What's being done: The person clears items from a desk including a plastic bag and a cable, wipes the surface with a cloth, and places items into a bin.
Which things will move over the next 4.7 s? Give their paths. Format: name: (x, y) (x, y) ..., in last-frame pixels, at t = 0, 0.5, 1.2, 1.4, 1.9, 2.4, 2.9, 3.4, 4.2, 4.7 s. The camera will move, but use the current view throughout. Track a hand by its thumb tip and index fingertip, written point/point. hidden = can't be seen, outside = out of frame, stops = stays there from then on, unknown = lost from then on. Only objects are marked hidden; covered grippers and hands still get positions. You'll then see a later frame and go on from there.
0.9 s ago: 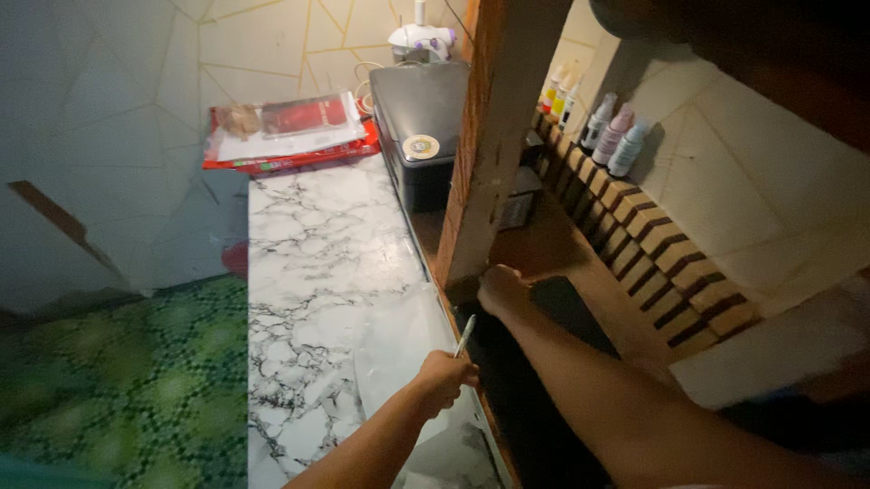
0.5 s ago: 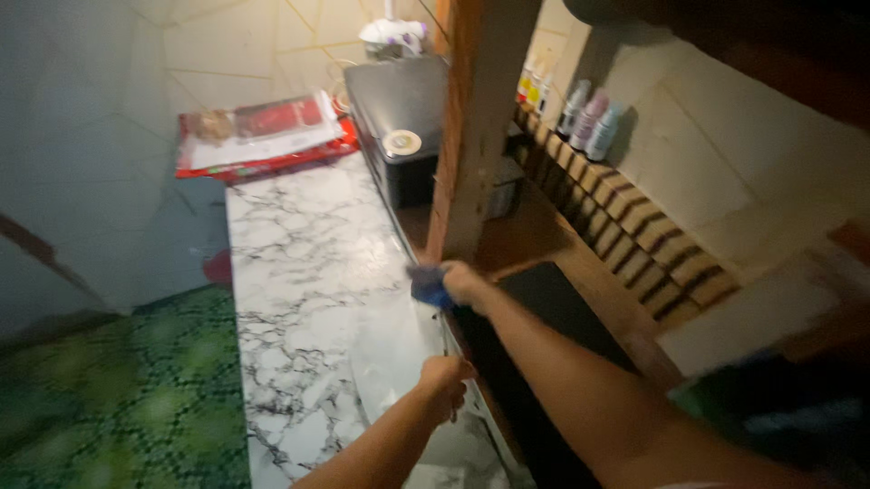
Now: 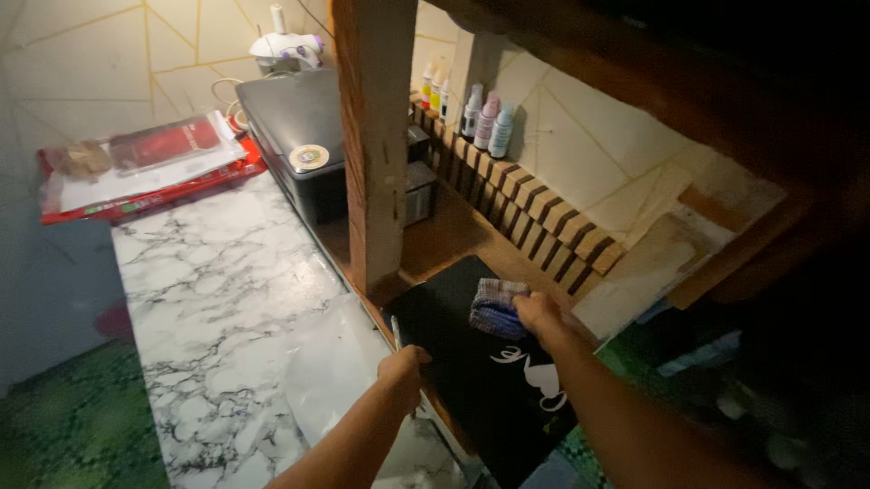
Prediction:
black laptop with white decal: (487, 369) (449, 393) (275, 472) (276, 467) (267, 459) (264, 412) stops
blue plaid cloth: (499, 308) (481, 321) (312, 389) (320, 395) (461, 269) (429, 248) (469, 255) (450, 257) (444, 227) (505, 230)
silver-white pen: (397, 336) (363, 344) (171, 462) (179, 456) (165, 448) (239, 327) (389, 297) (379, 300) (416, 307) (414, 308)
left hand: (425, 352)/(425, 361) (392, 356)/(388, 375) (208, 454)/(206, 478) (213, 454)/(209, 478) (206, 456)/(180, 488) (274, 356)/(238, 349) (397, 325)/(402, 314) (399, 330)/(406, 320) (413, 332)/(419, 330) (410, 331)/(415, 329)
right hand: (517, 301)/(527, 303) (493, 311)/(490, 320) (328, 378)/(318, 376) (334, 386)/(321, 386) (480, 270)/(477, 254) (437, 250)/(423, 241) (485, 261)/(473, 252) (443, 266)/(436, 256) (439, 244)/(431, 239) (512, 237)/(507, 232)

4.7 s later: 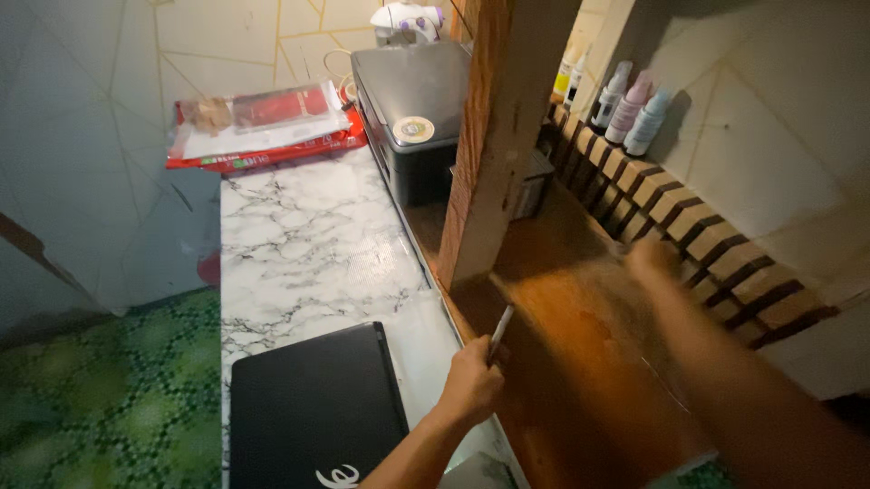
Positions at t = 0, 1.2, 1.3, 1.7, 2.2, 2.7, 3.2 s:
blue plaid cloth: (621, 251) (652, 371) (687, 375) (661, 313) (634, 287) (701, 282) (598, 356)
silver-white pen: (500, 330) (510, 339) (516, 344) (520, 349) (515, 356) (515, 350) (548, 357)
left hand: (491, 356)/(497, 354) (501, 372)/(507, 361) (499, 379)/(503, 368) (505, 382)/(511, 371) (499, 385)/(508, 373) (501, 382)/(507, 375) (529, 392)/(530, 385)
right hand: (630, 261)/(623, 254) (662, 369)/(657, 371) (687, 346)/(677, 345) (658, 321)/(649, 318) (646, 316)/(636, 298) (706, 283)/(715, 286) (616, 385)/(592, 353)

